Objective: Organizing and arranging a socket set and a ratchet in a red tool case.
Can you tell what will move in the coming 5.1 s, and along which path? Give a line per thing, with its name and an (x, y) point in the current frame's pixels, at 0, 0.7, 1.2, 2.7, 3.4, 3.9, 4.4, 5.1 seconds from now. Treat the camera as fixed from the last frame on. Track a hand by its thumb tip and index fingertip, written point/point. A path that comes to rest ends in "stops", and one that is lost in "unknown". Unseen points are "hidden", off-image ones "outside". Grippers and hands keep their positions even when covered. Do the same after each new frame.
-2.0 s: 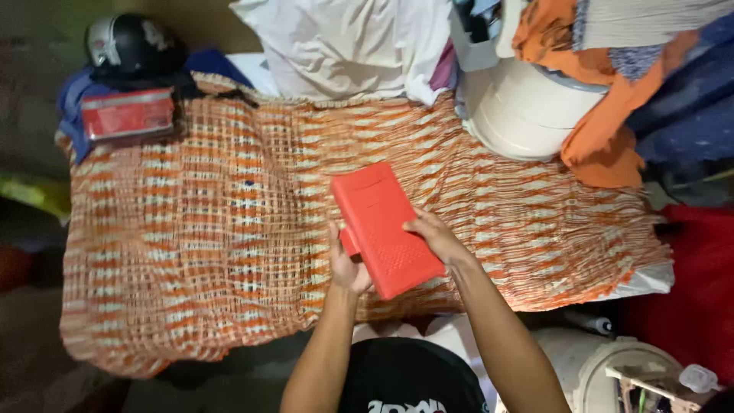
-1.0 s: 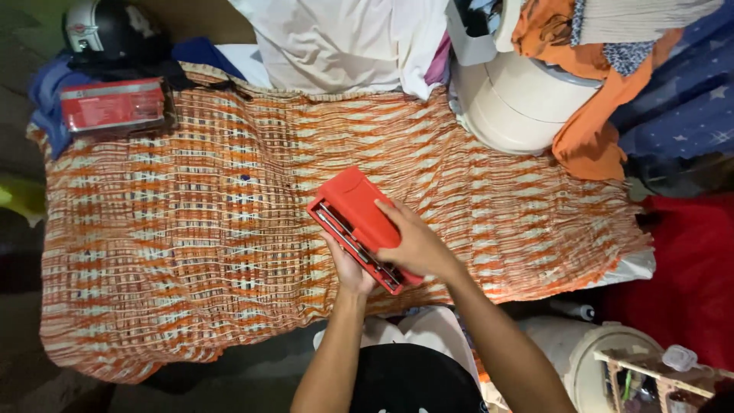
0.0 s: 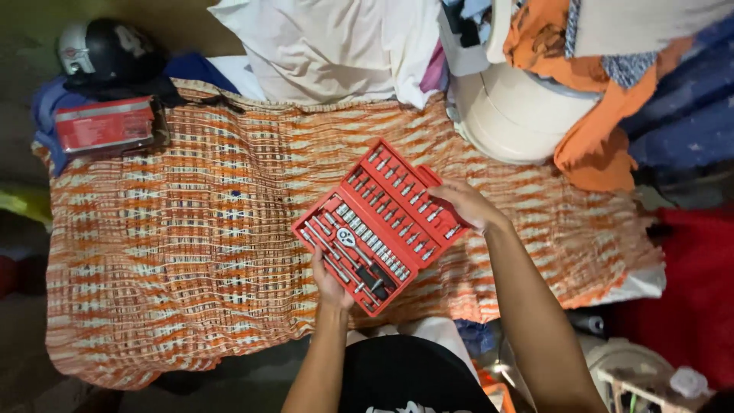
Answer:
red plastic tool case: (381, 227) (359, 241) (349, 236) (350, 198) (404, 191) (411, 179) (387, 178) (333, 211)
left hand: (318, 245)/(342, 227) (320, 265)/(327, 241) (300, 252)/(311, 240) (336, 192)/(335, 183) (433, 187)/(419, 164) (425, 176)/(413, 159) (386, 174)/(376, 159) (313, 230)/(303, 223)
right hand: (431, 190)/(423, 192) (405, 207)/(402, 203) (400, 219)/(403, 211) (377, 206)/(371, 214) (424, 202)/(408, 202) (429, 212)/(423, 212) (466, 196)/(466, 190) (455, 193)/(460, 193)

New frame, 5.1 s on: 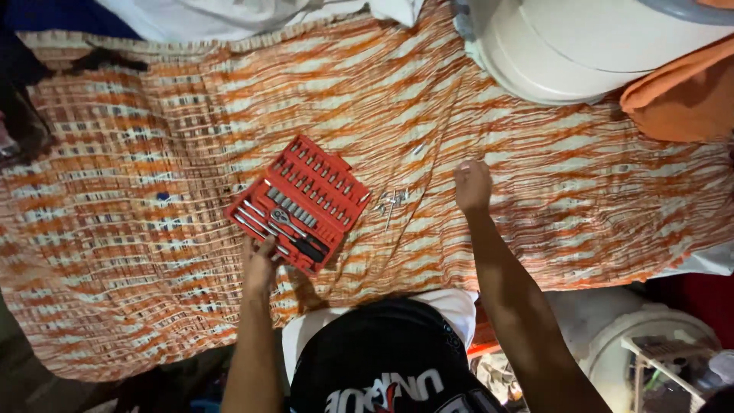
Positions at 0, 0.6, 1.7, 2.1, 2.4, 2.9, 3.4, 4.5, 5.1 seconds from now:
red plastic tool case: (298, 204) (319, 237) stops
bunch of chrome sockets: (395, 200) (395, 200) (395, 200) (395, 200) (395, 200) (395, 200) (395, 200) (405, 189) (396, 191)
left hand: (272, 238)/(262, 226) (329, 291)/(322, 290) (316, 252)/(318, 240) (314, 250)/(312, 238) (313, 252)/(314, 236) (313, 255)/(320, 244) (312, 247)/(313, 234) (272, 251)/(270, 242) (292, 249)/(279, 243)
right hand: (456, 169)/(462, 168) (394, 218)/(394, 216) (322, 246)/(323, 237) (326, 254)/(321, 241) (328, 257)/(324, 248) (356, 259)/(346, 246) (402, 196)/(403, 188) (391, 215)/(383, 194) (370, 197)/(363, 187)

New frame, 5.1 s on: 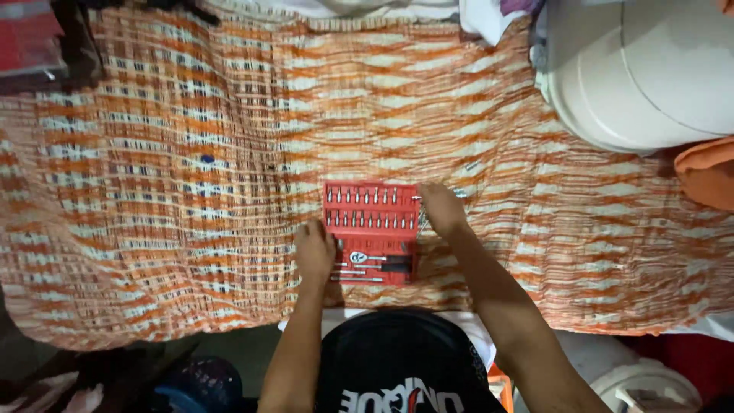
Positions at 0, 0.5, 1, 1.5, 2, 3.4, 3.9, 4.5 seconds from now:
left hand: (334, 235)/(322, 227) (351, 204)/(351, 189) (353, 207)/(355, 195) (352, 203)/(350, 202) (372, 183)/(369, 182) (337, 211)/(338, 191) (342, 203)/(341, 192) (324, 218)/(331, 206)
right hand: (426, 198)/(421, 187) (403, 195)/(411, 185) (376, 204)/(385, 194) (377, 201)/(380, 201) (385, 211)/(383, 206) (360, 199)/(357, 187) (357, 200)/(360, 193) (367, 206)/(365, 202)

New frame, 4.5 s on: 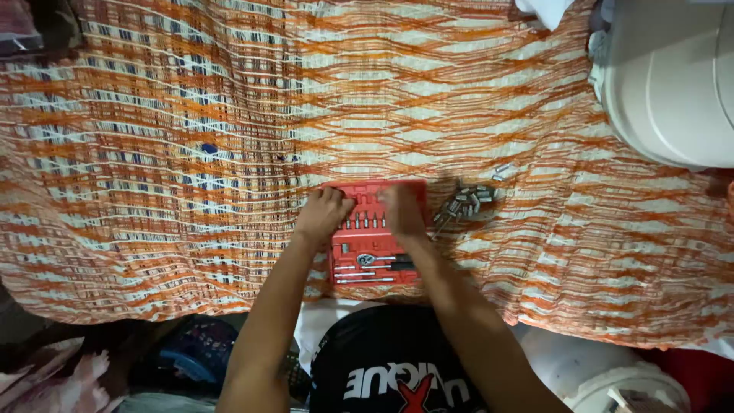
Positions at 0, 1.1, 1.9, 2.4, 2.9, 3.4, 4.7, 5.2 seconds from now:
left hand: (336, 213)/(344, 200) (384, 207)/(387, 210) (320, 205)/(325, 193) (323, 208)/(325, 193) (397, 206)/(399, 208) (329, 227)/(327, 213) (356, 222)/(352, 214) (378, 233)/(381, 223)
right hand: (383, 203)/(381, 198) (405, 225)/(407, 204) (432, 214)/(435, 204) (416, 236)/(418, 219) (403, 221)/(404, 196) (479, 189)/(486, 175) (427, 213)/(427, 211) (480, 199)/(489, 193)

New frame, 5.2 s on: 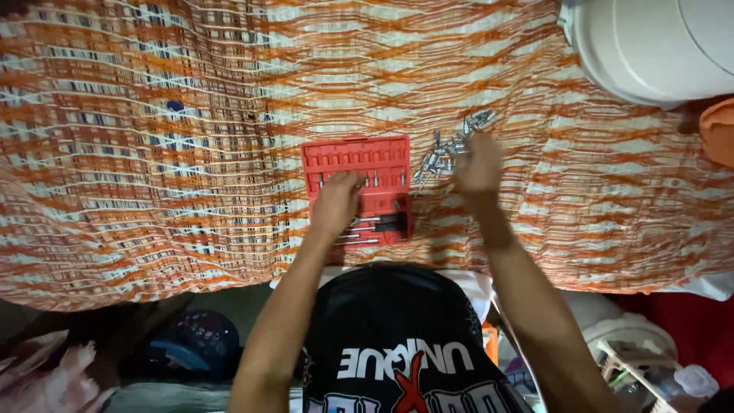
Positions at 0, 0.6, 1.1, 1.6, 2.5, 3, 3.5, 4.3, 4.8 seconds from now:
chrome ratchet with dark red grip: (372, 219) (372, 219) (372, 221) (418, 191) (496, 161) stops
left hand: (357, 192)/(360, 182) (352, 232)/(354, 213) (351, 227)/(353, 219) (330, 211)/(322, 199) (331, 210)/(318, 202) (327, 212)/(325, 205) (330, 207)/(324, 200) (329, 208)/(321, 217) (378, 202)/(377, 192)
right hand: (458, 153)/(466, 146) (412, 190)/(411, 188) (435, 168)/(439, 160) (421, 198)/(416, 192) (463, 180)/(473, 159) (416, 194)/(419, 175) (407, 202)/(408, 186) (402, 205)/(404, 188) (379, 191)/(371, 189)

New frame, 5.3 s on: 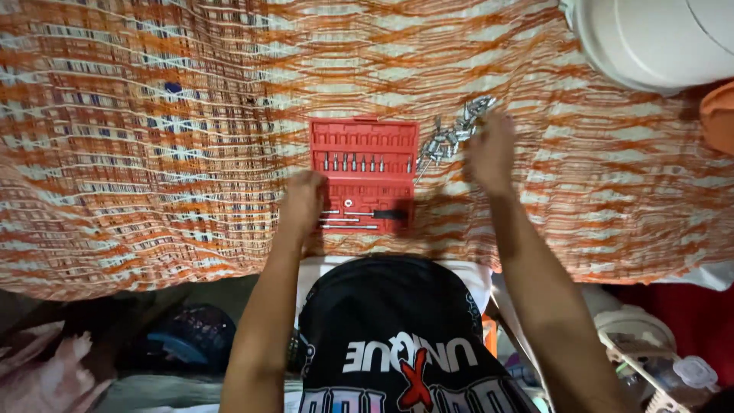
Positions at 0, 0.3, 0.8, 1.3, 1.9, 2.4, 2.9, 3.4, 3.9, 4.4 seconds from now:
black-handled socket driver: (376, 213) (376, 213) (375, 215) (457, 159) (495, 129) stops
short chrome extension bar: (330, 212) hidden hidden hidden hidden (326, 206) (410, 170) (482, 149) hidden hidden
left hand: (320, 188)/(324, 184) (327, 231)/(329, 215) (327, 220)/(326, 206) (399, 177)/(396, 177) (319, 203)/(314, 190) (319, 196)/(316, 192) (404, 180)/(404, 174) (337, 205)/(339, 196) (349, 223)/(350, 217) (339, 199)/(342, 197)
right hand: (473, 139)/(476, 121) (389, 202)/(390, 201) (385, 214)/(388, 210) (464, 164)/(456, 171) (450, 165)/(461, 153) (416, 185)/(422, 170) (413, 172)/(410, 170) (478, 154)/(487, 143) (372, 235)/(374, 227) (370, 240)/(373, 233)

